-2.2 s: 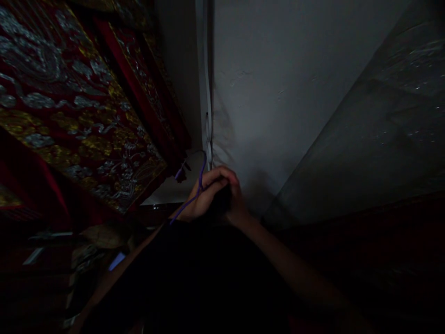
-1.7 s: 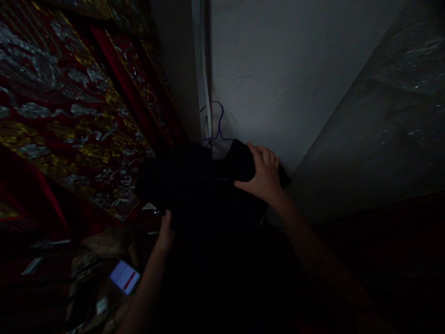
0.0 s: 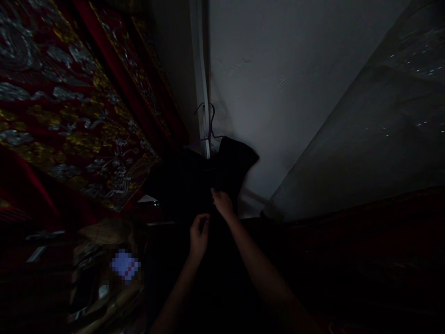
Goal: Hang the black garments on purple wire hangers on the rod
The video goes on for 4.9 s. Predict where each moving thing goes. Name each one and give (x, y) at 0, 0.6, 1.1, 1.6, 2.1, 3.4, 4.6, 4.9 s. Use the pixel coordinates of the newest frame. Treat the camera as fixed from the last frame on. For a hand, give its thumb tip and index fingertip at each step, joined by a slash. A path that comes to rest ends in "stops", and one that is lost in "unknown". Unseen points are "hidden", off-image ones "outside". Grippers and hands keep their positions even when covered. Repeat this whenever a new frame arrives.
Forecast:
black short-sleeved garment: (203, 218) (206, 219) (209, 226) (211, 224) (205, 227) (209, 245) (224, 224) (225, 220)
left hand: (208, 220)/(210, 218) (212, 218)/(211, 216) (210, 217)/(210, 218) (208, 164)/(209, 165) (158, 187)/(159, 197) (171, 207)/(168, 216) (184, 153)/(185, 145) (171, 164)/(172, 160)
right hand: (212, 191)/(213, 202) (210, 210)/(211, 222) (213, 157)/(212, 170) (212, 167)/(211, 178) (209, 208)/(208, 219) (230, 171)/(237, 179) unknown

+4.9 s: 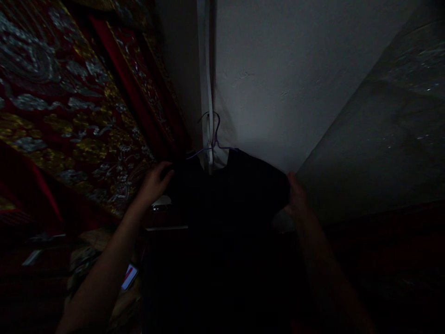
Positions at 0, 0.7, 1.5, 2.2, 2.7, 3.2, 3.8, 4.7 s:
black short-sleeved garment: (226, 227) (199, 262) (197, 217) (209, 228) (208, 227) (207, 227) (209, 232) (209, 242)
purple wire hanger: (214, 155) (179, 193) (201, 145) (210, 155) stops
left hand: (173, 169)/(175, 164) (187, 195)/(196, 193) (184, 195)/(189, 185) (210, 229)/(200, 214) (210, 229)/(199, 219) (210, 228)/(204, 224) (202, 184)/(203, 172) (174, 210)/(178, 209)
right hand: (280, 167)/(270, 170) (242, 306)/(217, 265) (259, 142)/(254, 150) (227, 214)/(227, 218) (213, 226)/(215, 231) (214, 208)/(216, 214) (214, 177)/(215, 185) (215, 216)/(218, 223)

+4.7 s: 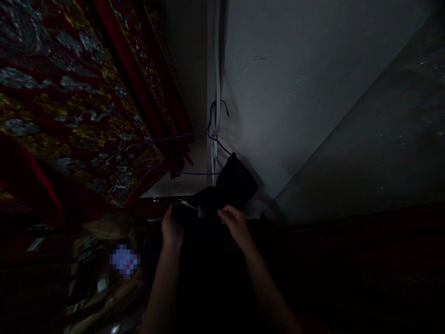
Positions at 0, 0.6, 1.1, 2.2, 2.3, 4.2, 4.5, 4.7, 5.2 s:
black short-sleeved garment: (212, 237) (215, 266) (207, 253) (211, 251) (212, 251) (214, 278) (199, 292) (213, 246) (215, 224)
purple wire hanger: (205, 151) (205, 151) (205, 151) (205, 151) (205, 151) (195, 199) (200, 201) (234, 163) (221, 149)
left hand: (177, 203)/(180, 203) (211, 227)/(215, 225) (181, 216)/(173, 223) (178, 175)/(179, 173) (178, 168)/(181, 165) (211, 172)/(216, 182) (227, 178)/(237, 181) (192, 185)/(200, 186) (193, 205)/(185, 197)
right hand: (218, 211)/(221, 218) (222, 204)/(220, 207) (232, 172)/(237, 181) (231, 182)/(232, 191) (230, 183)/(230, 191) (217, 210)/(218, 180) (224, 202)/(226, 182) (244, 191)/(260, 165) (241, 184)/(253, 149)

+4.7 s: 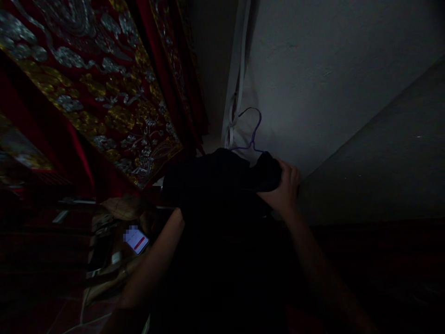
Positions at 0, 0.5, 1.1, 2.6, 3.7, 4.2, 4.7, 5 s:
black short-sleeved garment: (222, 232) (225, 212) (210, 206) (215, 212) (223, 213) stops
purple wire hanger: (249, 155) (239, 138) stops
left hand: (206, 173)/(213, 175) (204, 193)/(197, 186) (210, 207)/(208, 206) (215, 214)/(216, 216) (225, 213)/(226, 214) (225, 219)/(226, 222) (224, 216)/(223, 221) (225, 205)/(224, 199)
right hand: (257, 184)/(276, 159) (255, 176)/(272, 142) (218, 209)/(218, 217) (228, 180)/(225, 183) (233, 210)/(235, 217) (228, 215)/(229, 222) (241, 167)/(238, 176) (241, 158)/(235, 169)

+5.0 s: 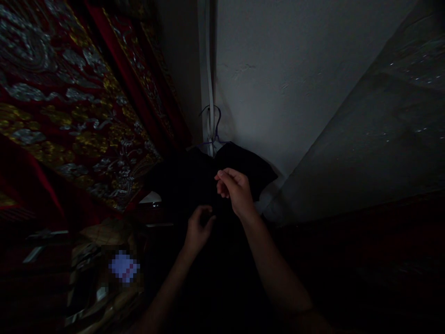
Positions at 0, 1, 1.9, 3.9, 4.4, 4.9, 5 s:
black short-sleeved garment: (210, 223) (209, 225) (211, 259) (234, 226) (227, 225) (235, 219) (228, 243)
purple wire hanger: (215, 148) (215, 148) (215, 148) (215, 148) (215, 148) (237, 137) (204, 167)
left hand: (213, 215)/(212, 209) (172, 203)/(173, 204) (204, 207)/(205, 208) (185, 161)/(189, 155) (175, 161)/(177, 160) (202, 172)/(204, 153) (197, 176)/(205, 159)
right hand: (219, 169)/(216, 179) (222, 210)/(222, 219) (208, 226)/(204, 212) (270, 150)/(267, 153) (275, 160)/(259, 163) (301, 179)/(286, 177) (271, 208)/(261, 206)

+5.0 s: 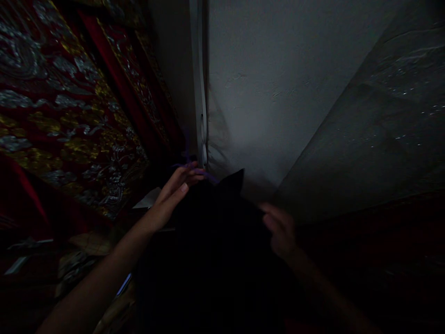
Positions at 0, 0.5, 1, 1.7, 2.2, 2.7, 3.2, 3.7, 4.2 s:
black short-sleeved garment: (219, 250) (186, 265) (188, 217) (209, 226) (204, 225) (203, 227) (203, 227) (205, 226) (198, 222)
purple wire hanger: (197, 173) (164, 207) (191, 144) (203, 154) stops
left hand: (188, 182)/(197, 165) (165, 219)/(163, 228) (163, 175)/(164, 165) (199, 226)/(198, 228) (205, 231)/(188, 214) (202, 231)/(196, 224) (202, 223)/(201, 218) (204, 177)/(208, 176) (139, 171)/(144, 170)
right hand: (262, 214)/(253, 211) (218, 210)/(217, 187) (252, 142)/(247, 148) (228, 209)/(230, 209) (206, 226)/(209, 231) (205, 216)/(207, 224) (205, 172)/(205, 180) (210, 178)/(213, 186) (206, 200)/(209, 206)

